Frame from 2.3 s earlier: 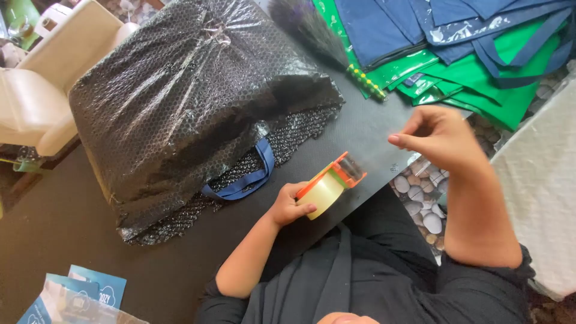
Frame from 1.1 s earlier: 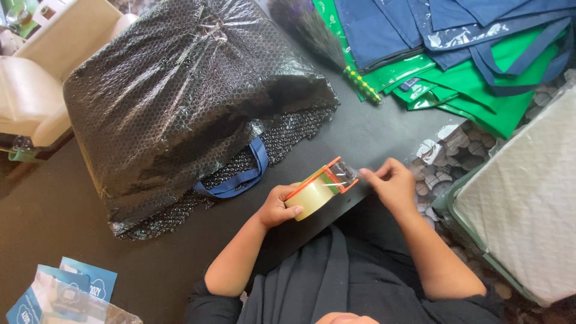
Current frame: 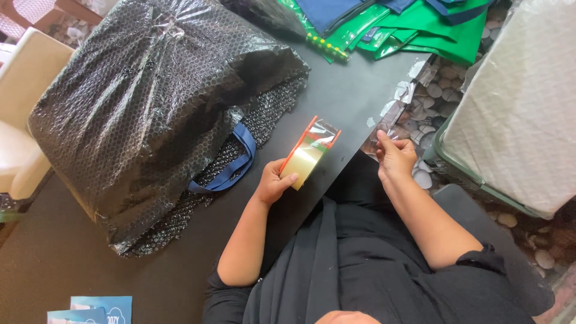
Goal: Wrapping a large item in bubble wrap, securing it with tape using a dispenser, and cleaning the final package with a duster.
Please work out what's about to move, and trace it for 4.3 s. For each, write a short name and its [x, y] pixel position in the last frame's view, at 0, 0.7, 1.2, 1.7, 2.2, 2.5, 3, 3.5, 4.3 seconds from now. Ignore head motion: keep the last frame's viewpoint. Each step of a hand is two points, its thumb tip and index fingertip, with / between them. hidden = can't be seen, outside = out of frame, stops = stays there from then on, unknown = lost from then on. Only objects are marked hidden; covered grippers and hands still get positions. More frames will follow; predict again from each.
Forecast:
strip of clear tape: [389, 136] [383, 132] [375, 130] stops
left hand: [299, 175]/[300, 171] [301, 175]/[302, 171] [300, 176]/[302, 169] [301, 176]/[303, 169] [303, 176]/[305, 168] [304, 181]/[306, 171] [306, 200]/[308, 183] [304, 198]/[306, 181] [318, 200]/[307, 179]
right hand: [380, 130]/[394, 142] [384, 126]/[401, 139] [373, 128]/[391, 141] [373, 133]/[391, 144] [379, 137]/[397, 147] [402, 130]/[421, 133] [324, 140]/[332, 121] [325, 140]/[329, 139] [324, 142]/[339, 138]

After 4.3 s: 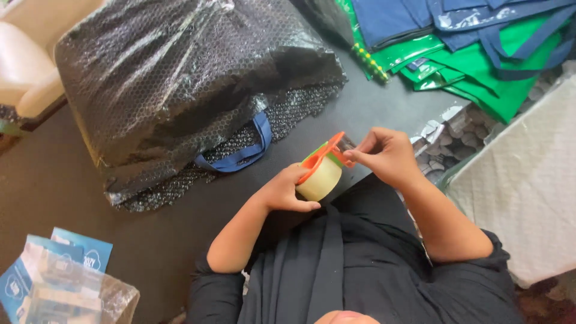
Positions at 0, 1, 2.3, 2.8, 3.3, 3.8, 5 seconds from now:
orange tape dispenser with clear tape roll: [322, 171] [322, 199] [309, 231] [267, 221] [273, 187] [275, 189] [277, 191]
strip of clear tape: hidden [360, 169] [350, 206] [348, 198] [364, 173] [375, 173] [372, 172]
left hand: [320, 209]/[314, 185] [317, 234]/[307, 221] [305, 266]/[275, 249] [259, 241]/[264, 234] [269, 212]/[267, 201] [270, 214]/[269, 203] [273, 217]/[272, 205]
right hand: [344, 155]/[359, 156] [367, 159]/[370, 137] [346, 197]/[355, 200] [351, 192]/[356, 190] [369, 167]/[379, 175] [380, 166]/[390, 177] [371, 160]/[378, 173]

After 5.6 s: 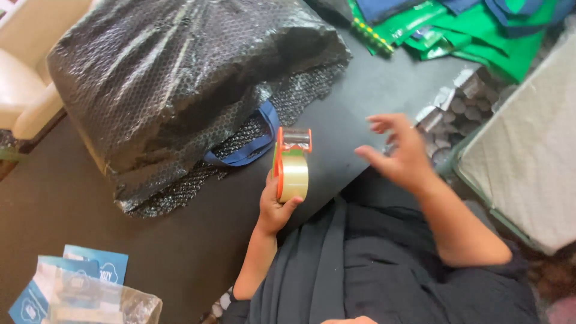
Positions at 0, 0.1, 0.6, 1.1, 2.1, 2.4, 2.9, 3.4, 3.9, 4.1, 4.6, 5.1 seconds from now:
orange tape dispenser with clear tape roll: [292, 167] [292, 167] [298, 174] [299, 177] [305, 180] [306, 181] [312, 181] [297, 189] [151, 252] [137, 275] [140, 272] [148, 260]
strip of clear tape: hidden hidden hidden hidden [318, 130] [316, 133] [327, 144] [350, 144] [368, 171] [369, 172] [369, 173] [363, 175]
left hand: [305, 197]/[292, 172] [304, 197]/[287, 168] [320, 214]/[304, 184] [321, 207]/[310, 196] [316, 215]/[308, 200] [319, 212]/[309, 201] [323, 208]/[311, 202] [312, 214]/[301, 208] [186, 245]/[178, 256] [169, 261]/[165, 276] [174, 259]/[164, 276] [160, 246]/[162, 245]
right hand: [357, 150]/[372, 118] [327, 147]/[333, 116] [313, 147]/[320, 147] [319, 157]/[327, 156] [322, 126]/[332, 119] [307, 128]/[325, 122] [314, 141]/[329, 137] [346, 137]/[350, 130] [373, 167]/[375, 160] [372, 167]/[374, 161] [363, 167]/[371, 162] [361, 167]/[370, 165]

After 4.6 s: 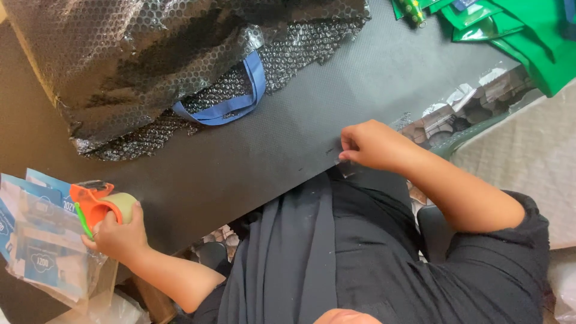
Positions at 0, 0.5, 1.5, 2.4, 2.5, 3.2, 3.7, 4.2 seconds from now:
large package in black bubble wrap: [180, 31] [180, 31] [185, 14] [214, 45] [211, 47] [208, 60] [219, 53] [207, 65]
left hand: [135, 204]/[124, 220] [110, 201]/[112, 201] [188, 130]/[179, 120] [222, 171]/[220, 173] [223, 172]/[216, 170] [220, 134]/[224, 127] [195, 156]/[196, 151] [261, 165]/[260, 160]
right hand: [342, 157]/[352, 154] [342, 155]/[352, 155] [322, 118]/[308, 93] [346, 109]/[345, 108] [344, 119]/[333, 103] [311, 152]/[307, 145] [227, 3]/outside outside

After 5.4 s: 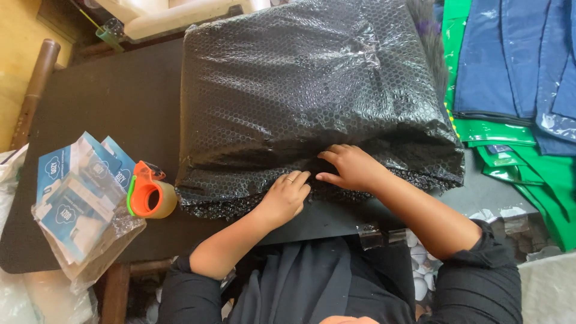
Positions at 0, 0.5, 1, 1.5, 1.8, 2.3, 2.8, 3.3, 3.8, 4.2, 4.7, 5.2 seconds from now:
large package in black bubble wrap: [311, 101] [309, 97] [310, 94] [314, 91] [312, 89] [314, 91] [311, 96] [307, 93] [301, 90] [303, 85] stops
strip of clear tape: [514, 217] [514, 217] [514, 217] [514, 217] [514, 217] [514, 217] [514, 217] [517, 221] [410, 171] [301, 117] stops
left hand: [301, 196]/[305, 190] [304, 159]/[300, 161] [291, 137]/[300, 136] [302, 153]/[303, 130] [293, 123]/[292, 113] [317, 154]/[311, 129] [317, 154]/[311, 132] [314, 152]/[312, 133] [306, 152]/[299, 134] stops
right hand: [317, 176]/[319, 156] [313, 174]/[323, 152] [343, 158]/[339, 149] [340, 116]/[342, 114] [338, 117]/[347, 105] [348, 112]/[355, 99] [575, 251]/[567, 250] [529, 226]/[534, 234] [405, 179]/[427, 173] [303, 127]/[300, 114] [308, 125]/[301, 109] [306, 129]/[302, 123]

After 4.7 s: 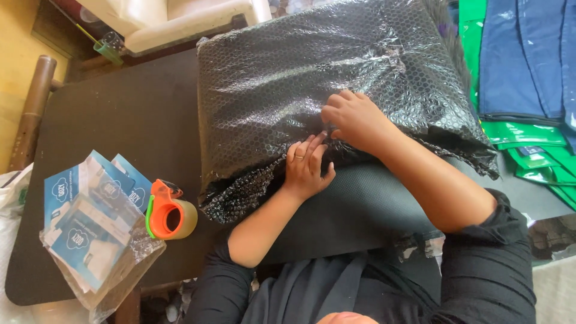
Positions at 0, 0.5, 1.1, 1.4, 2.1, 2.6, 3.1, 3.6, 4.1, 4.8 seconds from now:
large package in black bubble wrap: [331, 95] [332, 93] [336, 91] [340, 91] [358, 113] [351, 111] [352, 111] [353, 111] [358, 110] [358, 104]
left hand: [332, 163]/[326, 146] [333, 164]/[327, 148] [308, 162]/[300, 144] [245, 168]/[215, 150] [247, 225]/[245, 200] [263, 235]/[245, 225] [277, 232]/[264, 231] [300, 229]/[289, 211] [283, 210]/[287, 205] [284, 218]/[278, 203]
right hand: [335, 136]/[328, 120] [334, 140]/[330, 134] [330, 168]/[329, 131] [337, 156]/[330, 134] [380, 171]/[367, 144] [305, 213]/[294, 212] [319, 217]/[311, 218] [321, 232]/[320, 235] [288, 217]/[297, 221] [279, 201]/[278, 189]

